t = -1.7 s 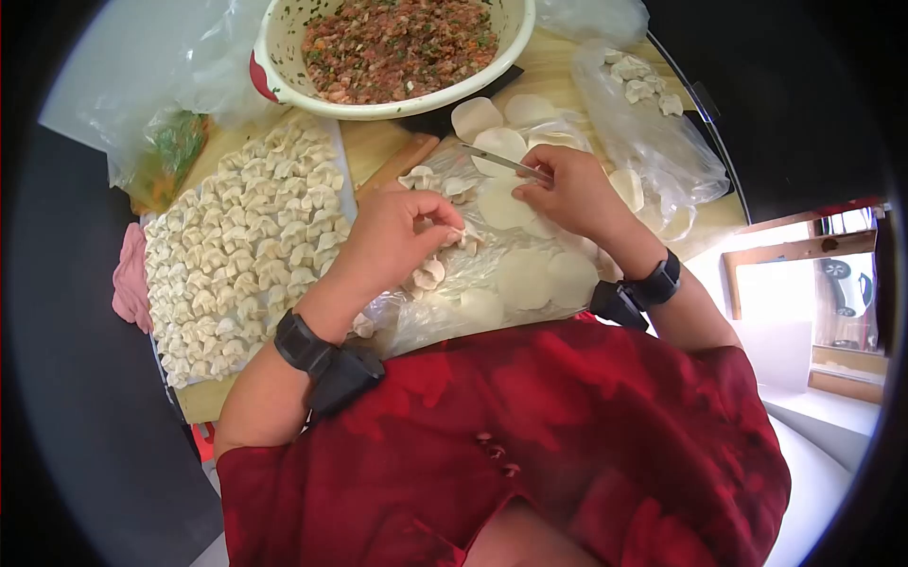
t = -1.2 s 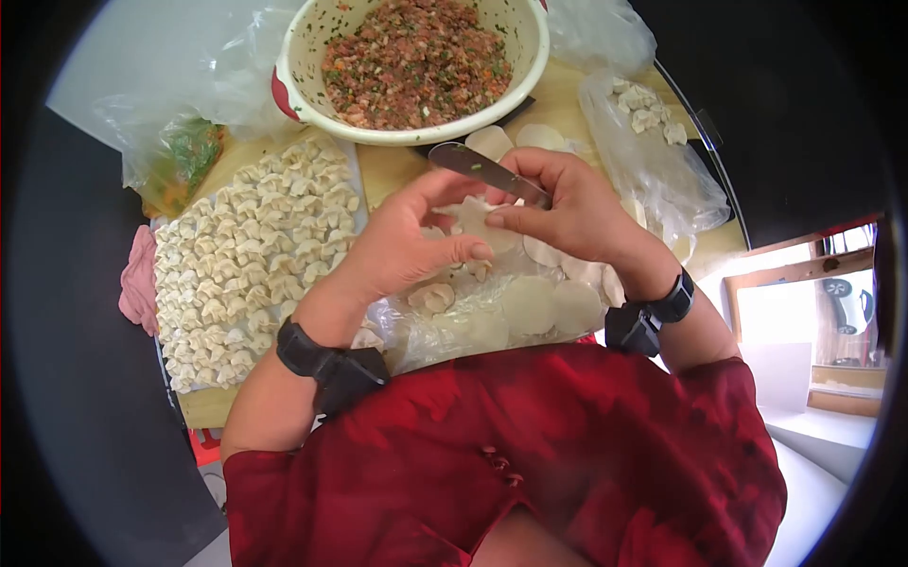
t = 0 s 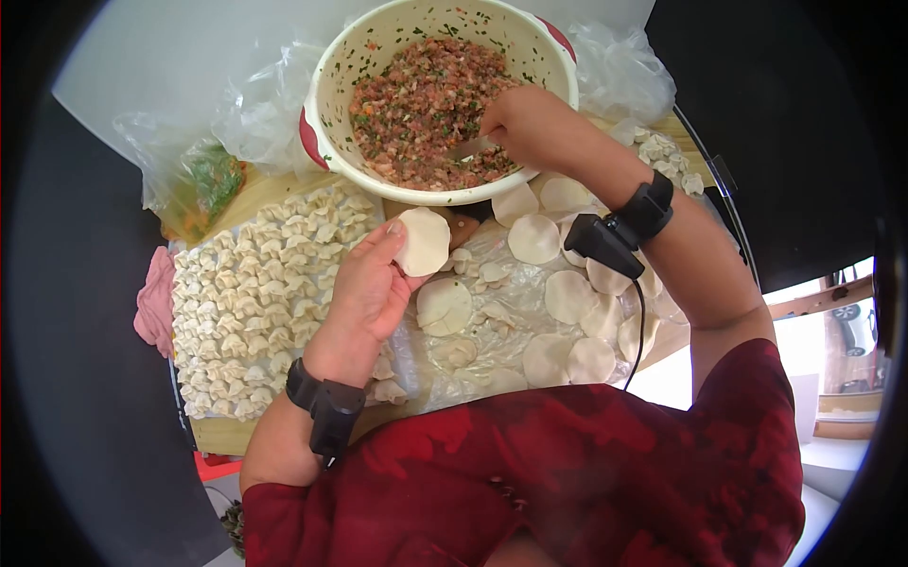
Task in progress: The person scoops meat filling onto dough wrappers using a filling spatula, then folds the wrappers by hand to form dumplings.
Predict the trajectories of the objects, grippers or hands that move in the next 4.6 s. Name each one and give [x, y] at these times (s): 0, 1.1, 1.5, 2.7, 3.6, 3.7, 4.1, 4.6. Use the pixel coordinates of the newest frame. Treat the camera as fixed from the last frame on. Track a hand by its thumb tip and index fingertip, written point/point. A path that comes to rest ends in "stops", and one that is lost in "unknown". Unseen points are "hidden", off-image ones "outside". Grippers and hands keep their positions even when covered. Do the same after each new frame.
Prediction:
metal filling spatula: [475, 145] [479, 172] [473, 202] [462, 179] [472, 162] [482, 146] [471, 152] [459, 171]
round dough wrapper: [420, 241] [419, 228] [427, 228] [414, 169] stops
left hand: [399, 223]/[418, 217] [386, 213]/[410, 196] [389, 213]/[415, 195] [375, 159]/[398, 145] [370, 167]/[397, 148] [369, 166]/[396, 148] [366, 163]/[389, 143] [374, 158]/[399, 143]
right hand: [503, 139]/[492, 136] [503, 170]/[491, 165] [511, 208]/[497, 196] [507, 191]/[486, 174] [519, 177]/[503, 160] [525, 162]/[512, 145] [515, 167]/[503, 152] [508, 182]/[491, 167]

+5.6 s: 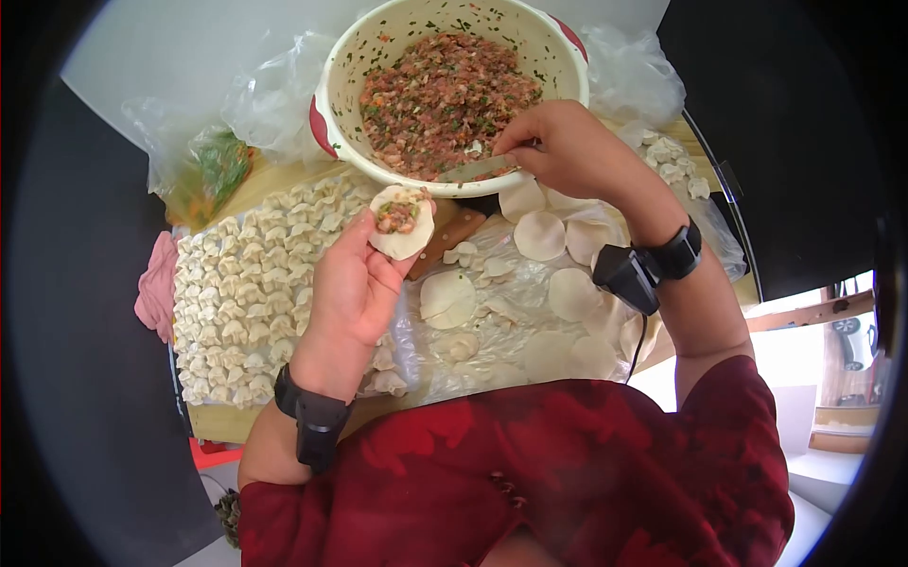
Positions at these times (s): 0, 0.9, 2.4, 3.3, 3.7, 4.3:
metal filling spatula: [482, 167] [494, 141] [387, 226] [364, 229] [351, 230] [341, 252]
round dough wrapper: [400, 221] [404, 163] [305, 297] [305, 337] [352, 309] [361, 301]
left hand: [364, 209]/[395, 197] [369, 149]/[401, 131] [277, 292]/[295, 265] [282, 331]/[297, 300] [316, 300]/[350, 278] [328, 293]/[357, 268]
right hand: [522, 154]/[506, 149] [536, 148]/[520, 144] [426, 237]/[438, 236] [428, 231]/[437, 225] [357, 271]/[364, 274] [361, 293]/[368, 282]

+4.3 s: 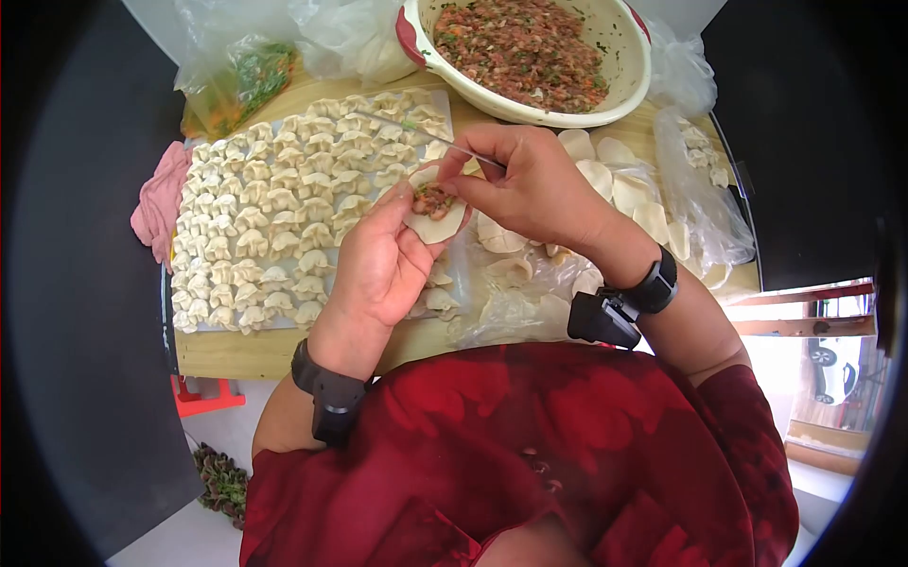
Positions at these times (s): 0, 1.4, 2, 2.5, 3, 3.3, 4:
metal filling spatula: [440, 139] [421, 128] [580, 78] [577, 106] [569, 138] [566, 149] [583, 201]
round dough wrapper: [434, 204] [375, 208] [487, 182] [523, 148] [522, 152] [529, 161] [562, 184]
left hand: [401, 189]/[434, 170] [341, 192]/[370, 172] [464, 160]/[492, 151] [496, 122]/[524, 122] [493, 126]/[522, 126] [499, 135]/[531, 130] [524, 145]/[569, 152]
right hand: [455, 184]/[461, 176] [442, 148]/[449, 137] [605, 82]/[598, 79] [611, 120]/[602, 112] [606, 161]/[595, 142] [604, 192]/[592, 159] [594, 218]/[598, 190]

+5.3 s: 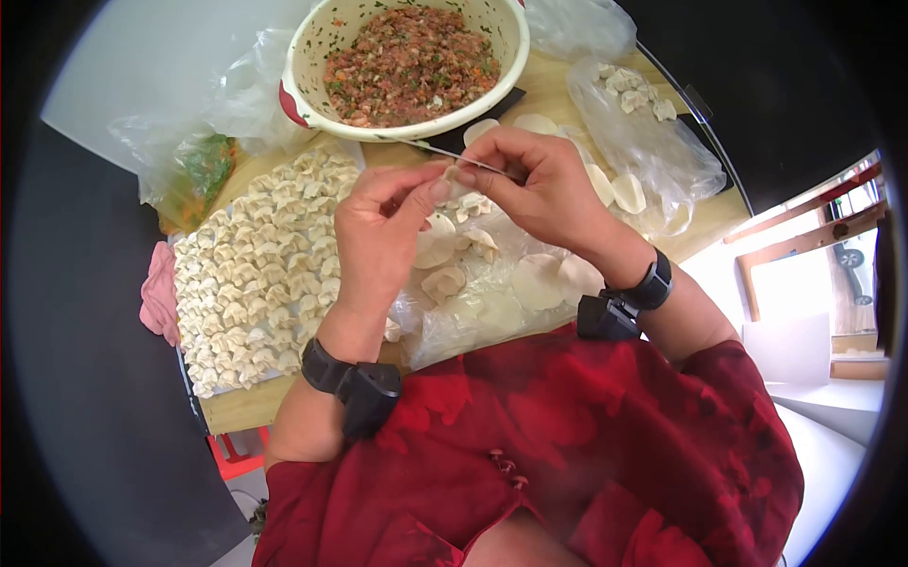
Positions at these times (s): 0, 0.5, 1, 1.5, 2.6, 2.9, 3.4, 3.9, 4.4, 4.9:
metal filling spatula: [457, 156] [503, 165] [548, 175] [517, 154] [440, 107] [434, 107] [414, 115] [409, 159] [431, 149] [425, 209]
round dough wrapper: [450, 180] [478, 209] [506, 229] hidden hidden hidden hidden hidden hidden hidden
round dough wrapper: [547, 218] [547, 218] [549, 218] [508, 184] [412, 168] [404, 167] [395, 165] [383, 170] [392, 161] [401, 158]
left hand: [440, 187]/[439, 169] [492, 202]/[488, 195] [495, 219]/[497, 212] [513, 206]/[507, 166] [383, 160]/[407, 148] [374, 156]/[397, 148] [357, 155]/[383, 145] [342, 167]/[375, 153] [349, 161]/[380, 139] [357, 162]/[394, 142]
right hand: [464, 177]/[470, 168] [533, 181]/[525, 183] [557, 205]/[564, 194] [530, 185]/[540, 179] [456, 96]/[448, 92] [449, 100]/[443, 95] [444, 113]/[436, 108] [485, 162]/[439, 146] [494, 151]/[463, 140] [465, 200]/[435, 169]

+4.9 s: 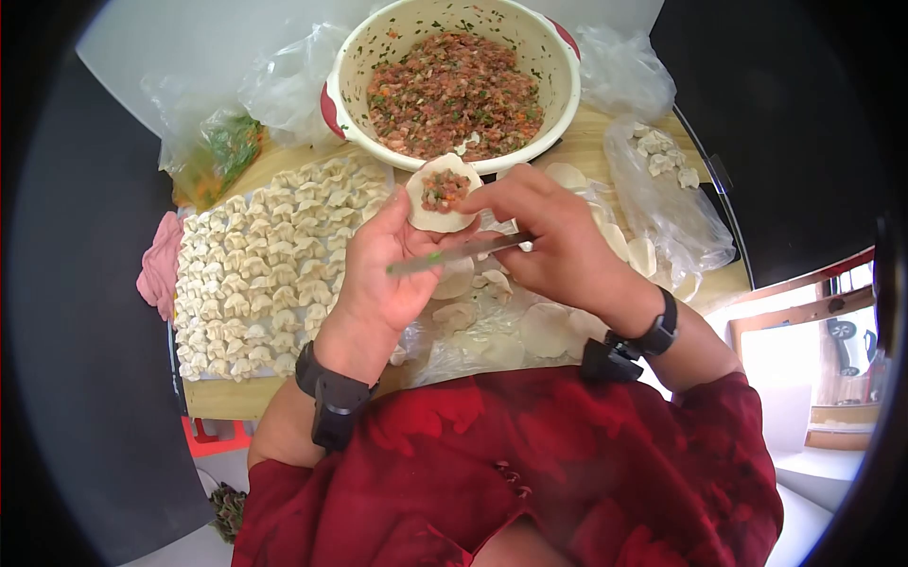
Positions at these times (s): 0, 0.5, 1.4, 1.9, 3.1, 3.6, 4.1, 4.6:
metal filling spatula: [461, 252] [465, 149] [465, 176] [541, 174] [553, 209] [505, 117] [486, 135] [489, 144]
round dough wrapper: [444, 194] [444, 196] [464, 195] [536, 211] hidden hidden hidden hidden
round dough wrapper: hidden hidden hidden hidden [538, 219] [453, 238] [420, 232] [443, 207]
left hand: [398, 187]/[435, 174] [428, 182]/[459, 169] [456, 195]/[458, 176] [531, 209]/[526, 203] [534, 252]/[526, 197] [475, 230]/[471, 218] [430, 216]/[435, 206] [420, 191]/[440, 190]
right hand: [499, 249]/[480, 217] [469, 189]/[477, 190] [484, 198]/[493, 187] [549, 204]/[557, 205] [556, 236]/[562, 229] [532, 119]/[533, 113] [520, 126]/[513, 127] [509, 129]/[504, 130]

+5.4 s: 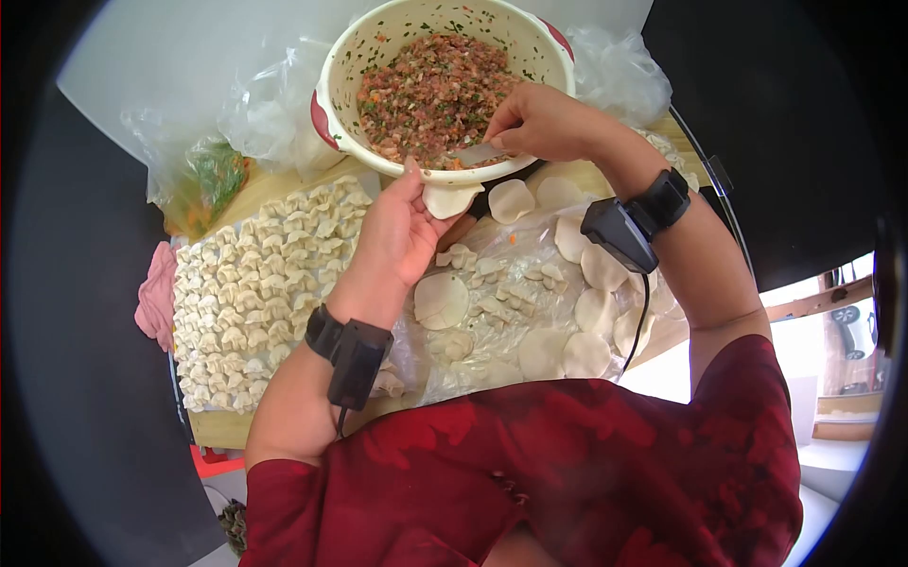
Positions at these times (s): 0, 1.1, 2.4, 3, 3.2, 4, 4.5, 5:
metal filling spatula: [477, 152] [472, 161] [486, 207] [487, 233] [504, 201] [543, 204] [511, 207] [516, 239]
round dough wrapper: [451, 197] [437, 208] [469, 247] [487, 250] [500, 225] [508, 248] [515, 252] hidden
round dough wrapper: [511, 200] [511, 200] [511, 200] [511, 200] [511, 200] [511, 200] [511, 201] [494, 230]
left hand: [411, 162]/[442, 165] [394, 179]/[427, 175] [453, 240]/[466, 217] [474, 249]/[472, 232] [494, 221]/[492, 208] [498, 246]/[499, 232] [504, 258]/[513, 256] [479, 222]/[499, 226]
right hand: [501, 145]/[498, 143] [534, 170]/[504, 152] [485, 242]/[500, 227] [512, 252]/[517, 236] [528, 237]/[527, 226] [540, 217]/[539, 207] [533, 213]/[532, 207] [521, 253]/[512, 246]

